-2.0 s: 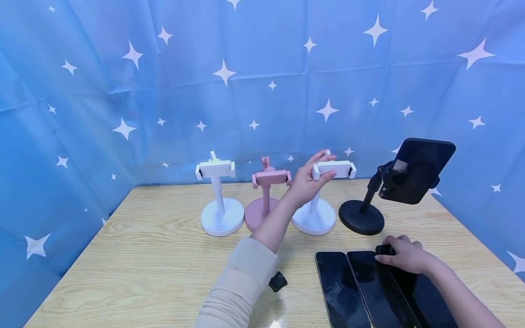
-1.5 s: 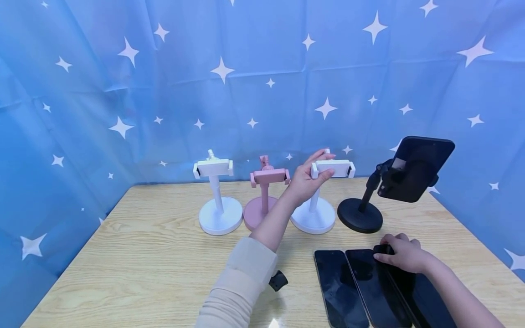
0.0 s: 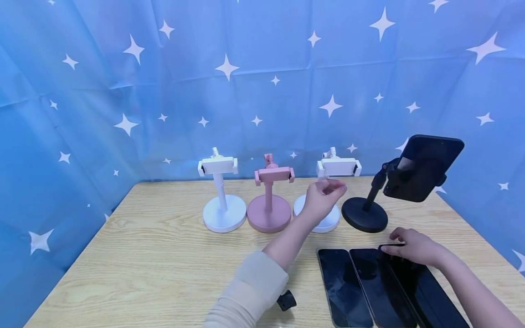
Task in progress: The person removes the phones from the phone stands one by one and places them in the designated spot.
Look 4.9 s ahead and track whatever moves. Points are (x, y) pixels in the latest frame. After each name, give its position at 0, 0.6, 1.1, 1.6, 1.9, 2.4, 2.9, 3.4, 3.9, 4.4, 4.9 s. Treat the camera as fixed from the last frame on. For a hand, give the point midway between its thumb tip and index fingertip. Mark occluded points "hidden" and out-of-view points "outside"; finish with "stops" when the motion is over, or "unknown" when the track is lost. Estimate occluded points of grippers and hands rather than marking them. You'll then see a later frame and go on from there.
black smartphone: (423, 168) (423, 168) (423, 170) (422, 183) (416, 182) (413, 182) (415, 180) (415, 189) (380, 196) (340, 207) (323, 215)
black phone stand: (372, 194) (372, 194) (376, 203) (375, 208) (376, 209) (374, 209) (373, 210) (362, 221) (329, 229) (299, 242) (286, 247)
left hand: (353, 185) (390, 176) (402, 174) (401, 184) (395, 184) (392, 183) (393, 181) (389, 191) (357, 201) (319, 215) (304, 224)
right hand: (394, 242) (432, 187) (437, 182) (436, 192) (431, 188) (430, 186) (438, 185) (438, 197) (401, 206) (361, 214) (343, 222)

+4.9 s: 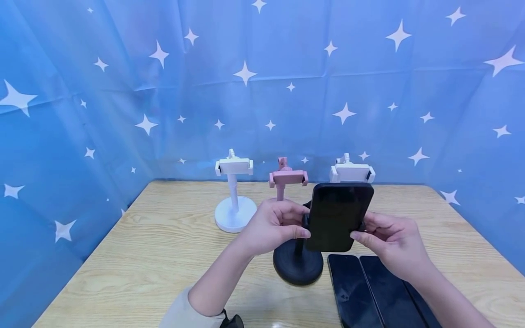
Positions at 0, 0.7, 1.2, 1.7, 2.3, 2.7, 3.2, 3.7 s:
left hand: (318, 225) (322, 229) (334, 213) (335, 228) (330, 234) stops
right hand: (356, 225) (363, 230) (358, 223) (325, 198) stops

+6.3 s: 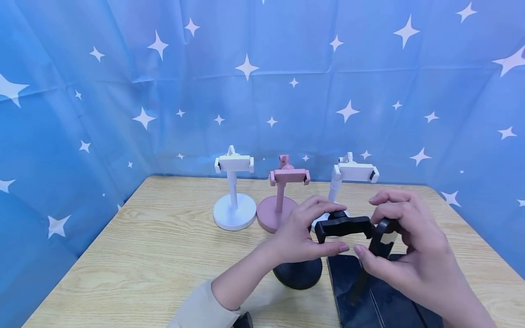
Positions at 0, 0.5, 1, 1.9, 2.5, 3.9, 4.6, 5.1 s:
black smartphone: hidden (411, 267) (442, 282) (468, 298) (482, 307) (470, 301) stops
black phone stand: (310, 250) (312, 250) (316, 248) (380, 231) (402, 224) (395, 211) stops
left hand: (352, 228) (354, 224) (355, 218) (438, 197) (461, 191) (447, 182) stops

